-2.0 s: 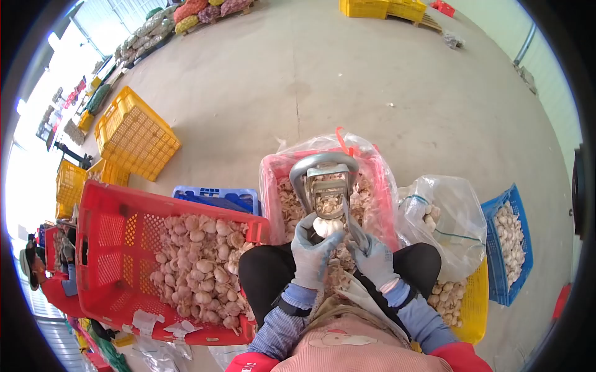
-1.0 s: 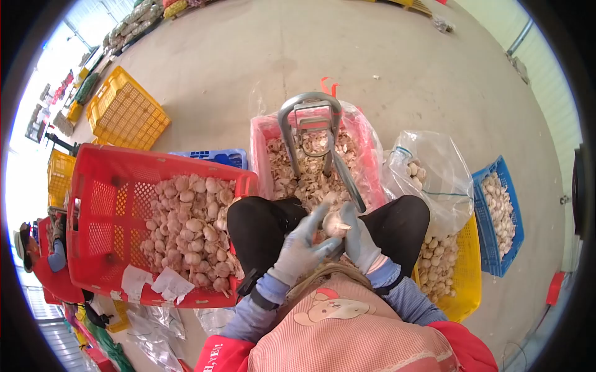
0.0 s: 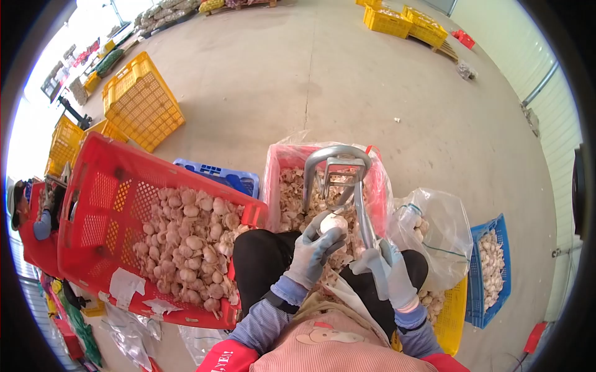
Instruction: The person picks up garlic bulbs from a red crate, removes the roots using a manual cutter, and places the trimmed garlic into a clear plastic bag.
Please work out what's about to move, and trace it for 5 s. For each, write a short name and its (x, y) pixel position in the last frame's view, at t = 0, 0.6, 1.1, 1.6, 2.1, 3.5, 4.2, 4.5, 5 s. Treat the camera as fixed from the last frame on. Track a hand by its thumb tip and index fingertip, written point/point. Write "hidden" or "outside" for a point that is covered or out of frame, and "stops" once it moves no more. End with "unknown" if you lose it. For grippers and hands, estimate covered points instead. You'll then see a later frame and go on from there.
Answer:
white garlic bulb: (334, 225) (346, 264) (353, 288) (335, 271) (370, 276) hidden hidden hidden hidden
white garlic bulb: hidden hidden hidden hidden hidden (235, 218) (335, 221) (332, 217) (345, 247)
left hand: (335, 231)/(330, 214) (351, 281)/(350, 251) (333, 288)/(339, 281) (328, 275)/(332, 253) (363, 281)/(368, 256) (226, 221)/(222, 203) (341, 229)/(311, 189) (341, 225)/(312, 190) (334, 244)/(342, 236)
right hand: (371, 251)/(364, 255) (354, 271)/(353, 258) (365, 270)/(338, 276) (361, 279)/(363, 258) (347, 276)/(346, 271) (352, 249)/(354, 238) (363, 267)/(365, 257) (354, 261)/(365, 250) (358, 264)/(361, 245)

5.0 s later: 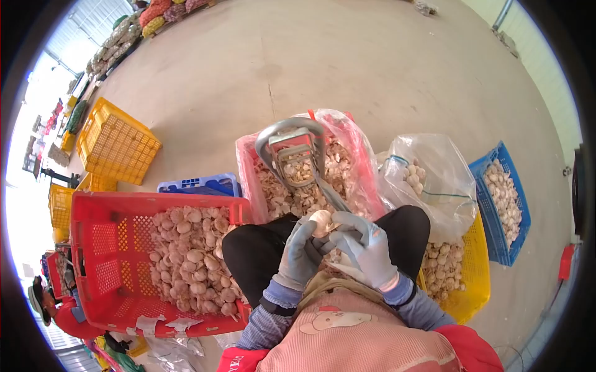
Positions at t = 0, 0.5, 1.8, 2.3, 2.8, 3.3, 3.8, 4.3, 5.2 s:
white garlic bulb: (320, 223) (320, 247) (315, 226) (353, 252) (353, 263) (359, 254) hidden hidden hidden
left hand: (308, 224)/(317, 213) (329, 246)/(324, 230) (309, 235)/(312, 210) (335, 257)/(340, 250) (337, 266)/(349, 257) (322, 252)/(319, 240) (192, 245)/(188, 234) (212, 230)/(202, 219) (286, 235)/(274, 208)
right hand: (337, 239)/(338, 218) (332, 250)/(328, 243) (348, 221)/(350, 204) (356, 244)/(353, 253) (360, 240)/(352, 243) (370, 254)/(366, 266) (394, 218)/(377, 219) (356, 226)/(352, 216) (348, 239)/(345, 236)

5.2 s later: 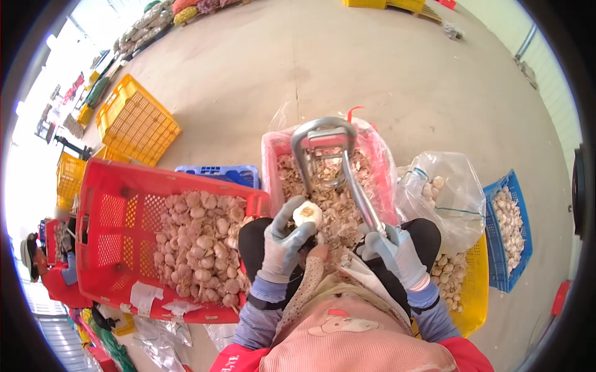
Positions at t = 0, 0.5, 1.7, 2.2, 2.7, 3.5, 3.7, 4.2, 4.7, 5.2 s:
white garlic bulb: (307, 216) (332, 196) (335, 206) (371, 245) (450, 192) hidden hidden hidden hidden hidden
white garlic bulb: hidden hidden hidden hidden hidden (226, 220) (294, 222) (328, 198) (351, 241) (364, 249)
left hand: (311, 226)/(301, 200) (334, 202)/(330, 187) (324, 206)/(332, 195) (353, 265)/(357, 250) (184, 236)/(180, 228) (224, 228)/(220, 205) (294, 233)/(292, 211) (327, 199)/(327, 193) (347, 250)/(347, 225) (329, 227)/(328, 212)
right hand: (370, 236)/(365, 235) (369, 242)/(363, 234) (361, 222)/(370, 196) (380, 230)/(360, 232) (458, 195)/(462, 182) (357, 222)/(362, 212) (376, 227)/(366, 226) (355, 219)/(360, 205) (360, 248)/(360, 228) (354, 262)/(365, 234)

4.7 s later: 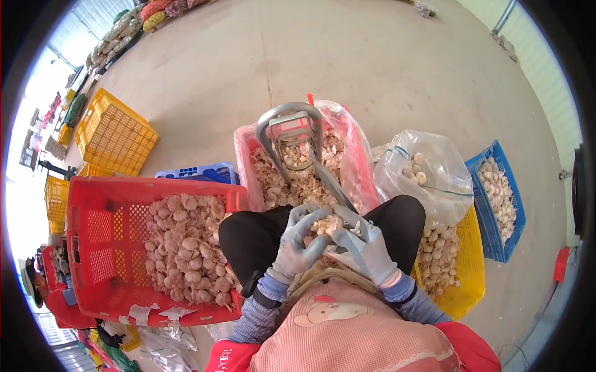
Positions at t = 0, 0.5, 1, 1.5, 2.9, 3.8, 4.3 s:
white garlic bulb: (328, 226) (342, 232) (337, 236) (321, 226) (302, 178) (428, 183) hidden
left hand: (325, 235)/(322, 210) (303, 213)/(302, 199) (324, 227)/(329, 226) (325, 237)/(325, 213) (297, 184)/(306, 177) (431, 207)/(418, 165) (293, 225)/(290, 205)
right hand: (336, 232)/(335, 212) (333, 247)/(342, 217) (336, 254)/(334, 224) (339, 242)/(334, 220) (331, 199)/(334, 182) (334, 264)/(332, 240) (467, 239)/(462, 240)

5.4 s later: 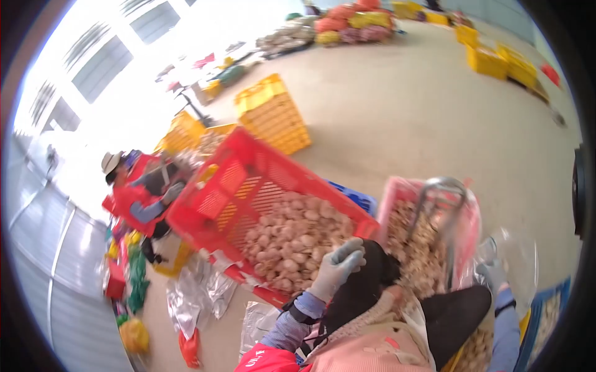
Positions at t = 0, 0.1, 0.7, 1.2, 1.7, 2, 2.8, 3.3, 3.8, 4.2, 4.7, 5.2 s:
white garlic bulb: hidden hidden hidden (350, 232) (429, 243) (435, 243) (429, 262) (435, 238) (436, 237) (433, 254) (455, 283) (445, 294)
left hand: (357, 253)/(359, 244) (339, 251)/(340, 243) (312, 242)/(308, 228) (339, 228)/(353, 226) (422, 235)/(430, 241) (428, 233)/(437, 242) (421, 252)/(434, 251) (435, 246)/(436, 236) (435, 239)/(435, 236) (433, 261)/(434, 251) (424, 264)/(423, 261) (441, 294)/(440, 295)
right hand: (478, 267)/(477, 266) (469, 267)/(471, 264) (449, 277)/(446, 274) (445, 271)/(455, 263) (459, 276)/(455, 271) (442, 263)/(452, 256) (468, 259)/(481, 244) (444, 282)/(448, 280) (444, 278)/(451, 270) (451, 271)/(461, 253) (467, 275)/(447, 282) (463, 283)/(442, 291)

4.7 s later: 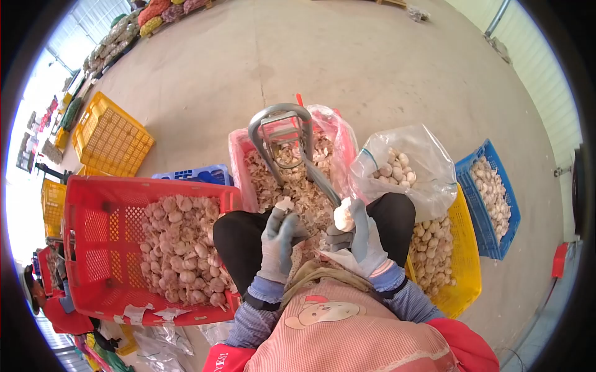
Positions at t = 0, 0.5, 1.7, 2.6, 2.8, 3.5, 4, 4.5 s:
white garlic bulb: (345, 216) (340, 232) (337, 230) (336, 244) (339, 235) (320, 247) (432, 224) hidden
left hand: (294, 215)/(293, 211) (334, 237)/(336, 234) (320, 252)/(316, 246) (326, 254)/(325, 240) (313, 242)/(307, 216) (321, 255)/(320, 231) (207, 237)/(202, 223) (197, 251)/(189, 236)
right hand: (355, 202)/(336, 218) (352, 215)/(336, 230) (350, 215)/(329, 231) (349, 220)/(321, 245) (349, 221)/(335, 234) (329, 247)/(324, 239) (435, 229)/(440, 217) (343, 226)/(337, 214)

